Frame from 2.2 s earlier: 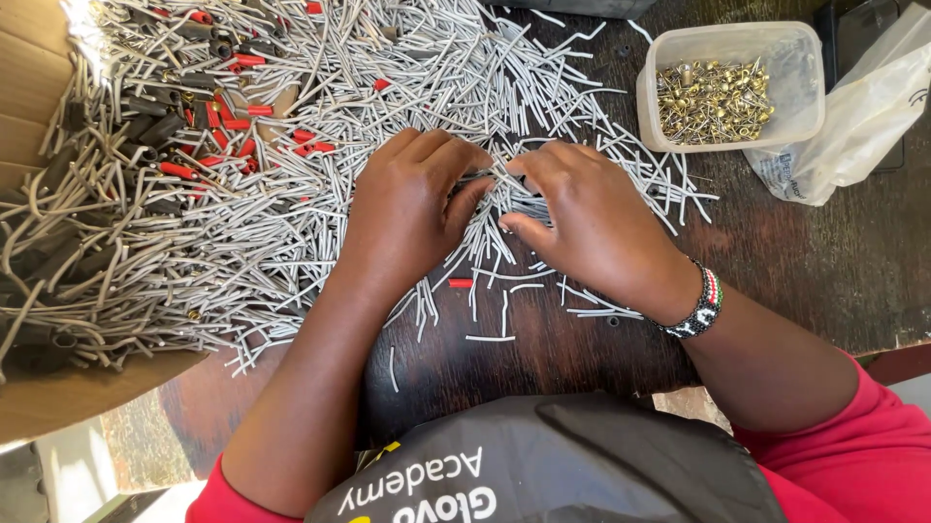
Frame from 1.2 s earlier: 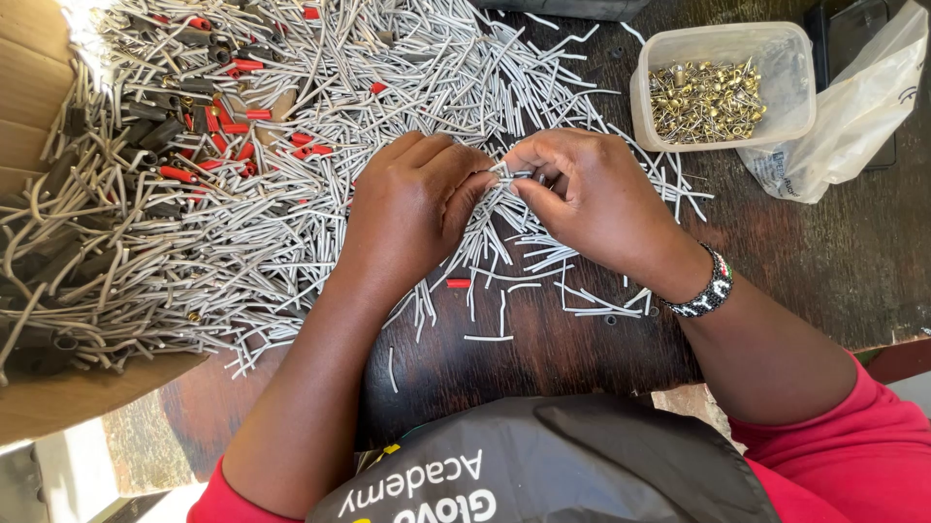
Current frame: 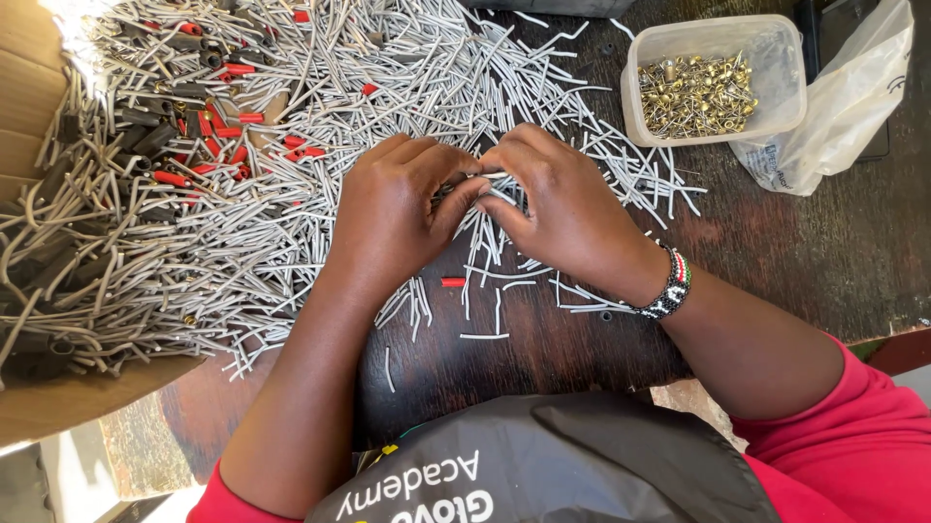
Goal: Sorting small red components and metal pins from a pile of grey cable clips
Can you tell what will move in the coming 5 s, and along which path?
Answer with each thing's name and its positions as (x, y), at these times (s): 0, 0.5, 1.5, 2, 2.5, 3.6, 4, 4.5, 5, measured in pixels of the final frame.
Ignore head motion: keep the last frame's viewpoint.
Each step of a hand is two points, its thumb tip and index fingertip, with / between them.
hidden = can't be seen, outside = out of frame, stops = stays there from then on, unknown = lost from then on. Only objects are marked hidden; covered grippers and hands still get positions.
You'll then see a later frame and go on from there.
bunch of grey wire pieces: (489, 180) (489, 176) (633, 72) outside hidden hidden hidden hidden hidden
bunch of grey wire pieces: hidden hidden hidden hidden hidden (499, 125) (542, 98) (517, 154) (519, 144)
left hand: (491, 182)/(477, 172) (489, 212)/(477, 158) (481, 188)/(475, 162) (481, 195)/(485, 168) (480, 183)/(491, 167) (487, 157)/(488, 132) (496, 193)/(469, 133) (473, 199)/(469, 187) (466, 162)/(481, 143)
right hand: (483, 204)/(483, 166) (495, 177)/(491, 159) (664, 64)/(662, 31) outside outside (496, 137)/(501, 156) (534, 107)/(526, 114) (509, 140)/(486, 139) (489, 155)/(492, 141)

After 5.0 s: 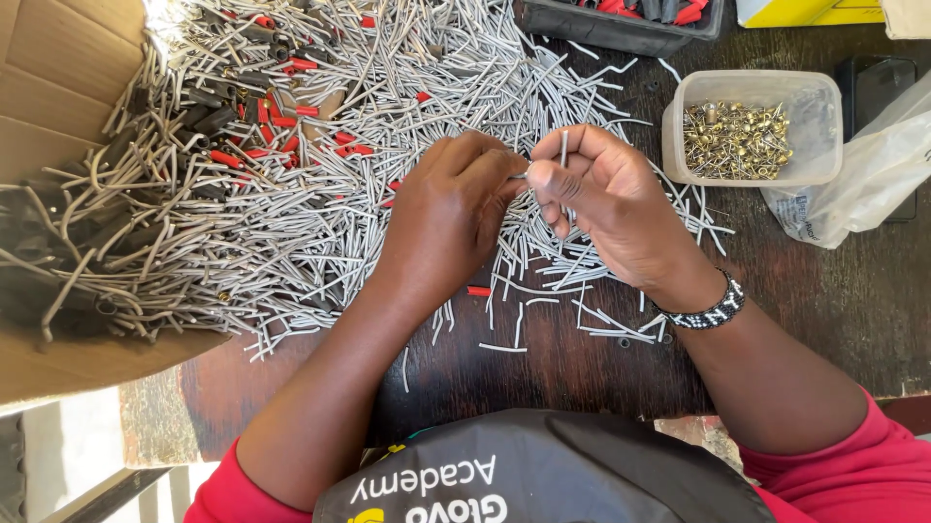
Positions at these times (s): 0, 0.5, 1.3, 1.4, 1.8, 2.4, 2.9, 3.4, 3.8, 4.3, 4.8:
bunch of grey wire pieces: (564, 167) (561, 174) (580, 187) (582, 183) (569, 195) (565, 172) (588, 180) (595, 174) (596, 180) (596, 187) (596, 188)
left hand: (511, 178)/(528, 162) (540, 191)/(522, 126) (522, 221)/(517, 207) (522, 212)/(521, 208) (521, 172)/(526, 167) (553, 197)/(535, 136) (485, 176)/(482, 153) (486, 174)/(493, 173) (519, 164)/(510, 171) (534, 180)/(521, 159) (476, 175)/(480, 173)
right hand: (536, 175)/(538, 161) (536, 171)/(537, 179) (591, 126)/(579, 155) (596, 122)/(577, 155) (542, 163)/(531, 178) (572, 141)/(566, 164) (585, 130)/(576, 155) (590, 131)/(616, 180) (588, 169)/(594, 153) (580, 134)/(564, 150) (577, 150)/(556, 141)

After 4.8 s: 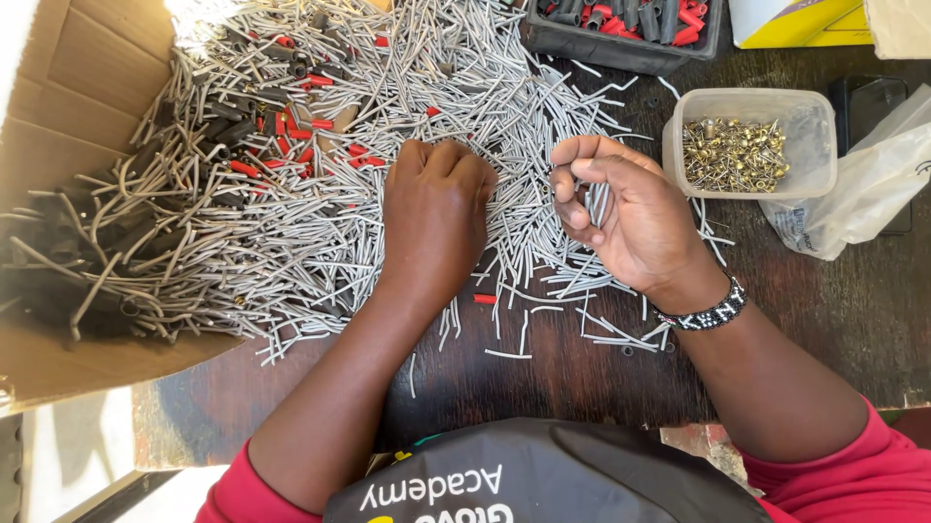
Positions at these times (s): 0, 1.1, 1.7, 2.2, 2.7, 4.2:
bunch of grey wire pieces: (598, 200) (597, 196) (584, 212) (583, 215) (580, 217) (588, 205)
left hand: (482, 187)/(487, 185) (505, 206)/(496, 199) (503, 210)/(500, 207) (478, 213)/(484, 210) (474, 220)/(482, 208) (505, 190)/(506, 188)
right hand: (580, 164)/(559, 156) (587, 139)/(576, 156) (551, 165)/(547, 165) (548, 171)/(544, 169) (545, 172)/(541, 169) (564, 155)/(558, 155)

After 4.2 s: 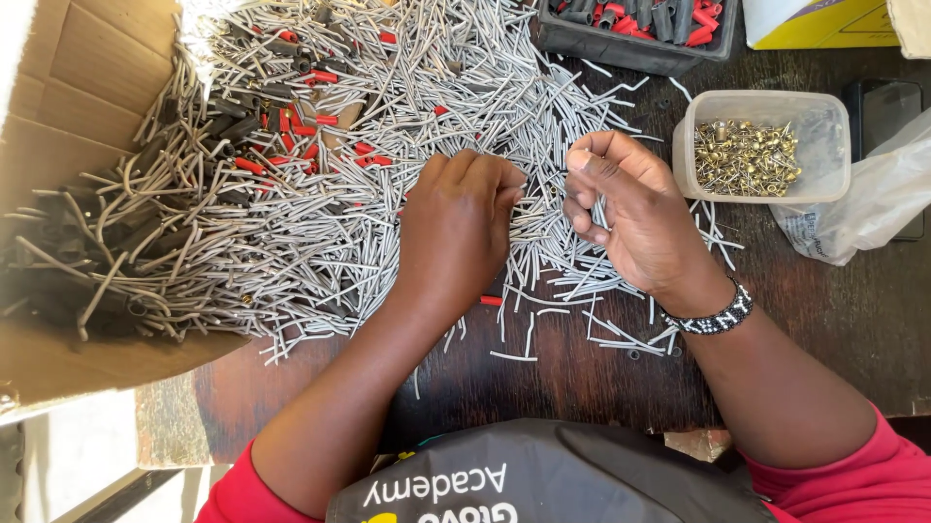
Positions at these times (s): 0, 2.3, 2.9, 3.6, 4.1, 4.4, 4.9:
handful of red plastic sleeves: hidden hidden hidden hidden (531, 183) (559, 172) (566, 183)
left hand: (514, 192)/(515, 191) (494, 197)/(492, 181) (398, 149)/(381, 138) (493, 163)/(495, 158) (445, 203)/(428, 197) (432, 204)/(395, 188) (445, 205)/(434, 196)
right hand: (575, 158)/(568, 157) outside (558, 153)/(553, 147) (541, 176)/(537, 150) (539, 193)/(529, 165) (558, 180)/(553, 164) (555, 183)/(549, 166)

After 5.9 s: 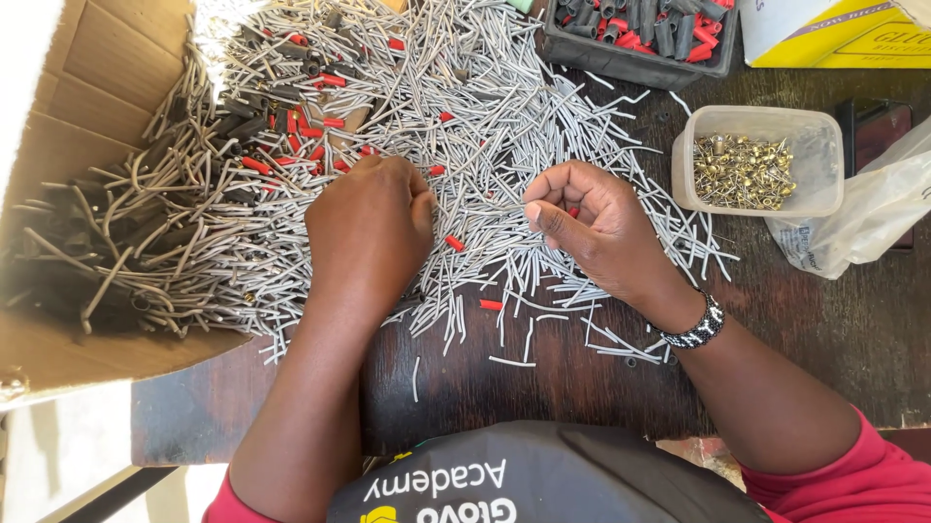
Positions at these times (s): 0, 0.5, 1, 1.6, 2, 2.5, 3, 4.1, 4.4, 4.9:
handful of red plastic sleeves: (573, 212) (571, 213) (571, 214) (571, 214) (569, 215) (573, 214) (569, 216) (553, 240) (556, 240) (558, 233)
red plastic sleeve: (455, 243) (455, 243) (459, 254) (452, 277) (467, 312) (481, 348) stops
red plastic sleeve: (436, 170) (436, 170) (436, 170) (436, 170) (436, 170) (436, 170) (436, 170) (435, 168) (435, 168) (508, 175)
left hand: (427, 201)/(416, 202) (437, 226)/(424, 222) (451, 235)/(431, 217) (446, 252)/(437, 255) (449, 232)/(452, 236) (399, 194)/(407, 192) (414, 203)/(425, 191) (495, 195)/(476, 169) (427, 178)/(430, 158) (500, 181)/(503, 169)

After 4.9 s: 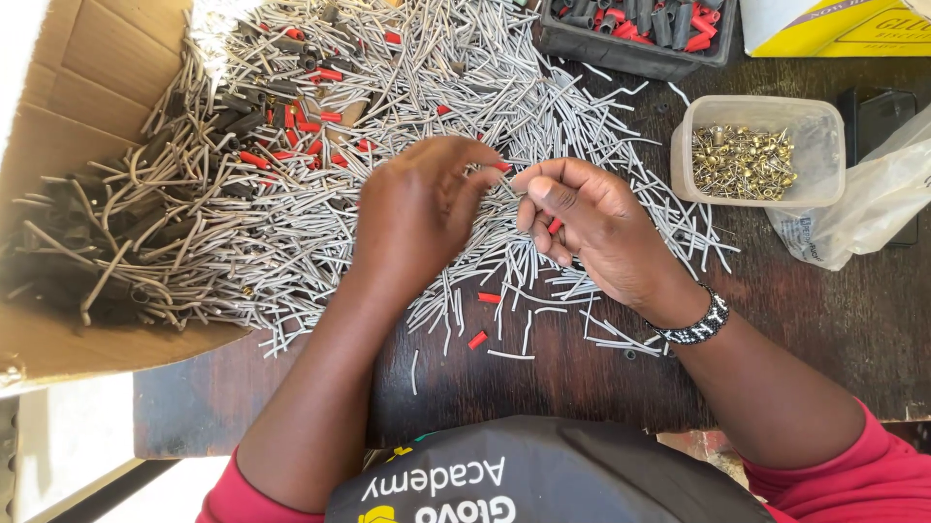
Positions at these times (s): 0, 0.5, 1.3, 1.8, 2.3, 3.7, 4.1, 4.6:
left hand: (495, 173)/(499, 162) (318, 129)/(311, 96) (312, 144)/(311, 124) (319, 149)/(317, 127) (319, 145)/(338, 133) (512, 191)/(536, 151) (347, 141)/(353, 126) (384, 159)/(398, 131)
right hand: (536, 187)/(519, 190) (534, 197)/(517, 198) (533, 203)/(522, 200) (536, 197)/(525, 197) (528, 202)/(520, 201) (565, 161)/(512, 187) (543, 184)/(518, 200) (534, 196)/(515, 203)

